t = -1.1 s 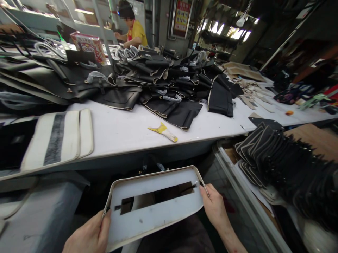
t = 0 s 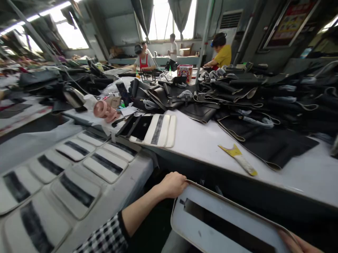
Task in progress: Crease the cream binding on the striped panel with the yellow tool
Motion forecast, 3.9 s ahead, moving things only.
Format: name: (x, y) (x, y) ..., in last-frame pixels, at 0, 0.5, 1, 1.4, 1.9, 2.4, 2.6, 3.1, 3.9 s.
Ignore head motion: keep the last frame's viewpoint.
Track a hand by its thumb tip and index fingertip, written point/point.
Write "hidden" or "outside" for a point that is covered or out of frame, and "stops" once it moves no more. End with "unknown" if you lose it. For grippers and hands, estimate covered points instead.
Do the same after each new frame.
cream-edged bag with white slotted base frame: (227, 226) (198, 200) hidden hidden hidden hidden hidden hidden hidden
cream panel with black stripe: (157, 130) (157, 130) (158, 130) (158, 129) (141, 102) (158, 120) (160, 124) (147, 103) (181, 160)
cream panel with black stripe: hidden hidden hidden hidden (142, 125) (142, 125) (143, 126) (146, 128) (148, 132)
left hand: (188, 182)/(185, 189) (162, 157)/(161, 145) (154, 147)/(155, 140) (154, 142)/(153, 141) (124, 100)/(123, 105) (145, 125)/(151, 122) (147, 133)/(151, 127) (152, 130)/(151, 130) (166, 152)/(171, 148)

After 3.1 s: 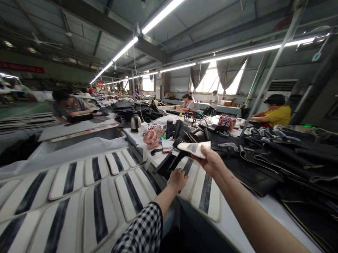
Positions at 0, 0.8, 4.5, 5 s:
cream panel with black stripe: (194, 148) outside hidden hidden
left hand: (189, 177)/(187, 175) (232, 246)/(231, 234) unknown
right hand: (200, 145)/(199, 143) outside outside outside

